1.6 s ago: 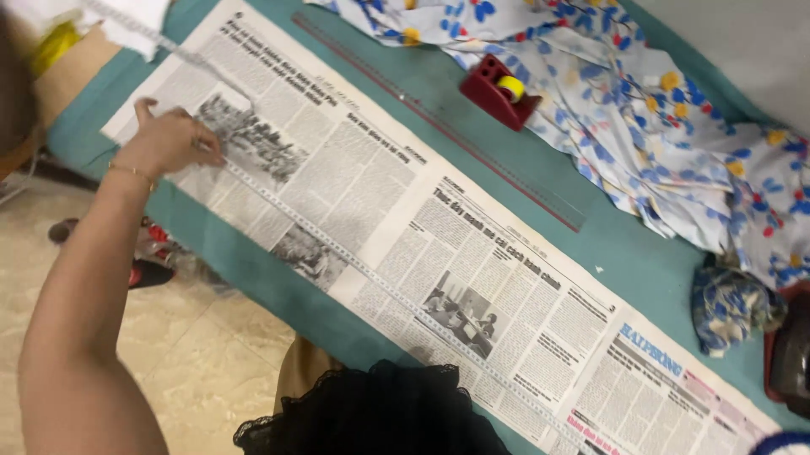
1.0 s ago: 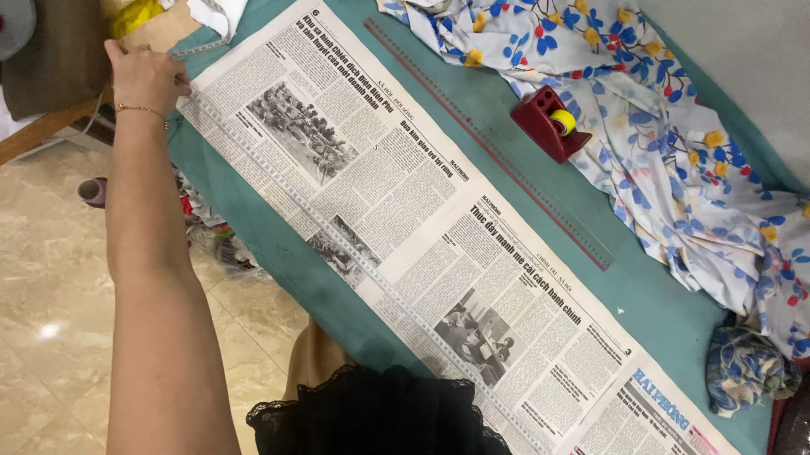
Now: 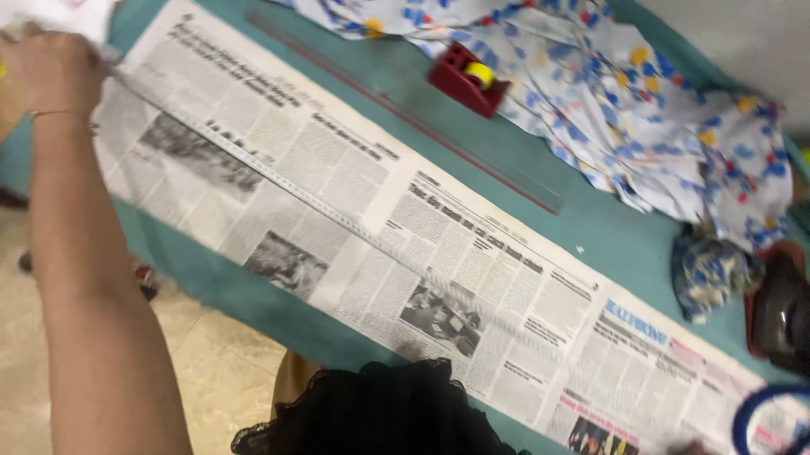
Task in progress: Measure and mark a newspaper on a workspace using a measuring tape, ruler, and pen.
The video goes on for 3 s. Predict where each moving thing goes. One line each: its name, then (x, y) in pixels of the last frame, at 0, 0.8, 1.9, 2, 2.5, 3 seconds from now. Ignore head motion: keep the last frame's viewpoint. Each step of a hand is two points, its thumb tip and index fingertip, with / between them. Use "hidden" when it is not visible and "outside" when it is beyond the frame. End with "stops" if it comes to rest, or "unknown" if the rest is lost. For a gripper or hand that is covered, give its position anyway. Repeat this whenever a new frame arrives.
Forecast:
white measuring tape: (359, 231) (372, 200) (378, 188) stops
blue pen: hidden (705, 396) (651, 359) (651, 362) (650, 367) (647, 366)
left hand: (88, 69)/(80, 70) (105, 54)/(99, 55) (148, 59)/(140, 54) (151, 61)/(141, 54) (146, 58)/(125, 36) (150, 61)/(143, 58)

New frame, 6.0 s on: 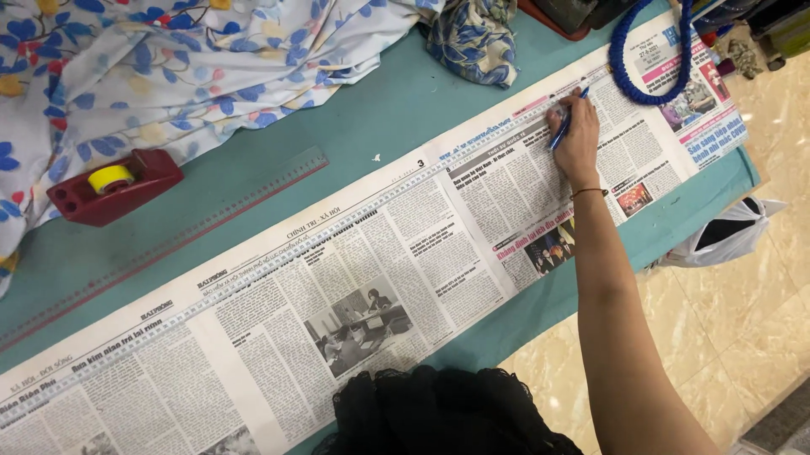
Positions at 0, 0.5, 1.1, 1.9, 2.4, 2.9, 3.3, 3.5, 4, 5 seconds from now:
white measuring tape: (240, 283) (255, 279) (295, 245) (393, 203) (404, 203) (411, 199) (413, 198) (413, 197) (406, 201) (405, 201)
blue pen: (567, 121) (588, 107) (587, 99) (598, 95) (658, 65) (629, 65) (625, 64) (640, 63) (623, 71) (622, 89)
right hand: (551, 114)/(563, 104) (583, 99)/(589, 86) (596, 92)/(588, 81) (595, 99)/(598, 83) (638, 59)/(631, 57) (613, 62)/(611, 70) (613, 63)/(613, 67) (622, 61)/(618, 67) (606, 71)/(604, 77) (615, 78)/(610, 75)

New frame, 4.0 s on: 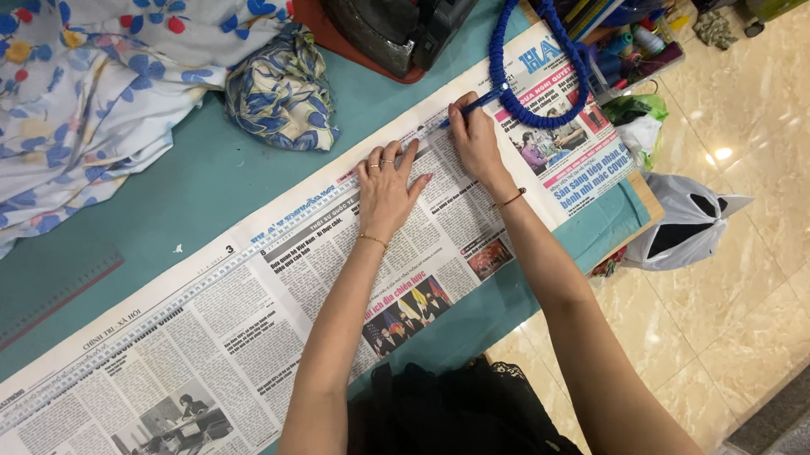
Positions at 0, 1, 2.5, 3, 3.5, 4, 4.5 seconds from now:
white measuring tape: (184, 297) (184, 295) (117, 304) (124, 302) (93, 318) (25, 360) (8, 359)
blue pen: (473, 106) (455, 138) (400, 140) (393, 141) (406, 131) (406, 123) (288, 196)
left hand: (427, 176)/(414, 141) (429, 177)/(416, 141) (338, 230)/(300, 199) (338, 228)/(301, 197) (330, 231)/(292, 202) (229, 278)/(191, 258) (219, 279)/(182, 257)
right hand: (451, 108)/(454, 113) (444, 126)/(440, 121) (377, 142)/(384, 147) (373, 141)/(381, 149) (385, 130)/(387, 141) (387, 122)/(389, 133) (267, 199)/(276, 202)

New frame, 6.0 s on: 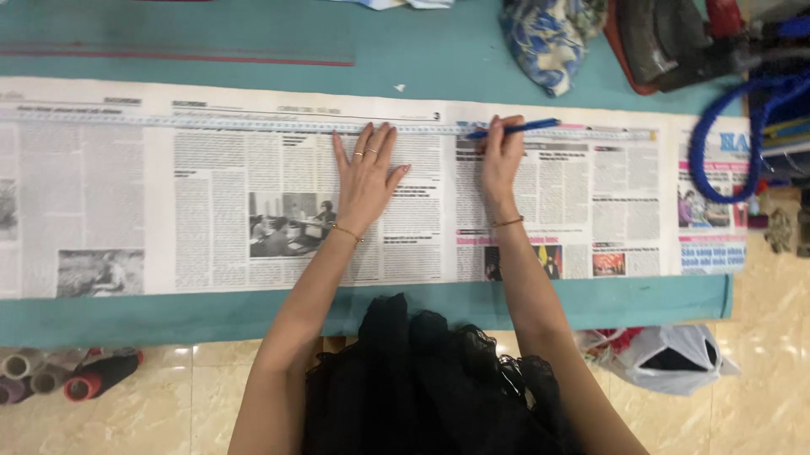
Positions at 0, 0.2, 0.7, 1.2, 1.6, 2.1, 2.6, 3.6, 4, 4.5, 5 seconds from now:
white measuring tape: (221, 124) (214, 120) (201, 118) (207, 120) (205, 125) (212, 130) (168, 134) (246, 139) stops
clear ruler with red edge: (133, 48) (133, 48) (133, 48) (133, 48) (133, 48) (152, 47) (126, 46) (395, 119) (503, 250) (566, 294) (577, 287)
blue pen: (514, 129) (516, 125) (506, 124) (365, 124) (359, 127) (298, 80) (297, 67) (537, 253) (664, 314) (682, 355) (682, 333)
left hand: (406, 164)/(388, 130) (354, 162)/(332, 127) (287, 160)/(271, 124) (280, 162)/(266, 127) (280, 163)/(265, 126) (274, 158)/(255, 121) (136, 150)/(118, 141) (478, 142)/(484, 152) (583, 244)/(572, 241) (645, 270)/(635, 263) (641, 211)/(637, 159)
right hand: (497, 118)/(496, 129) (501, 116)/(499, 126) (486, 110)/(485, 120) (343, 116)/(349, 125) (338, 118)/(344, 129) (290, 79)/(287, 61) (288, 70)/(292, 60) (524, 235)/(521, 220) (634, 299)/(661, 301) (656, 334)/(676, 347) (663, 313)/(681, 323)

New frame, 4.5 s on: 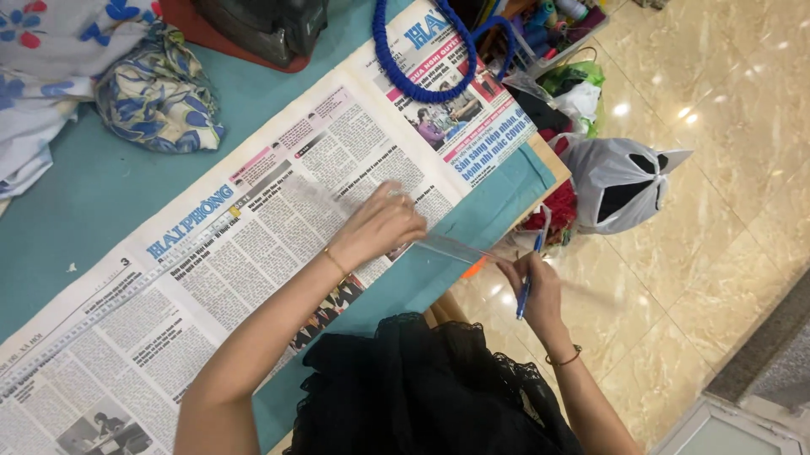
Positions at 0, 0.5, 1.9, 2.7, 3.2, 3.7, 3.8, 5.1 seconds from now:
clear ruler with red edge: (445, 246) (463, 220) (449, 204) (448, 206) (440, 204) (436, 201) (439, 202) (440, 212)
blue pen: (529, 274) (519, 252) (518, 241) (523, 218) (505, 206) (468, 171) (440, 144) (505, 213)
left hand: (424, 236)/(418, 230) (409, 161)/(367, 115) (413, 157)/(358, 100) (413, 157)/(358, 101) (410, 157)/(353, 101) (410, 167)/(350, 101) (409, 169)/(351, 101) (409, 179)/(345, 111)
right hand: (498, 267)/(520, 270) (493, 244)/(512, 243) (489, 235)/(507, 229) (509, 202)/(510, 205) (496, 198)/(494, 200) (452, 162)/(459, 169) (425, 139)/(431, 142) (498, 214)/(488, 201)

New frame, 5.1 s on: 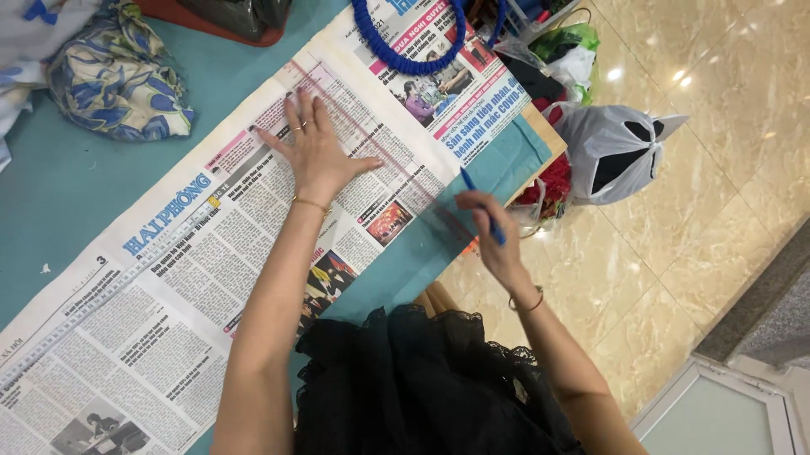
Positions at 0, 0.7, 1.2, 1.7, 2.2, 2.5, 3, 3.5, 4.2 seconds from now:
clear ruler with red edge: (420, 202) (413, 222) (414, 209) (414, 208) (414, 205) (412, 204) (411, 208) (406, 205) (403, 229)
blue pen: (482, 207) (455, 248) (457, 244) (455, 243) (471, 235) (475, 220) (365, 113) (377, 131) (480, 293)
left hand: (384, 170)/(313, 98) (371, 175)/(310, 105) (372, 173)/(306, 103) (373, 171)/(307, 102) (372, 172)/(304, 101) (372, 172)/(304, 102) (373, 177)/(307, 105) (371, 178)/(305, 107) (362, 182)/(293, 111)
right hand: (475, 208)/(465, 195) (435, 260)/(440, 243) (438, 254)/(443, 241) (436, 254)/(441, 240) (459, 235)/(452, 222) (464, 216)/(453, 210) (355, 116)/(348, 112) (361, 134)/(356, 131) (457, 289)/(471, 292)

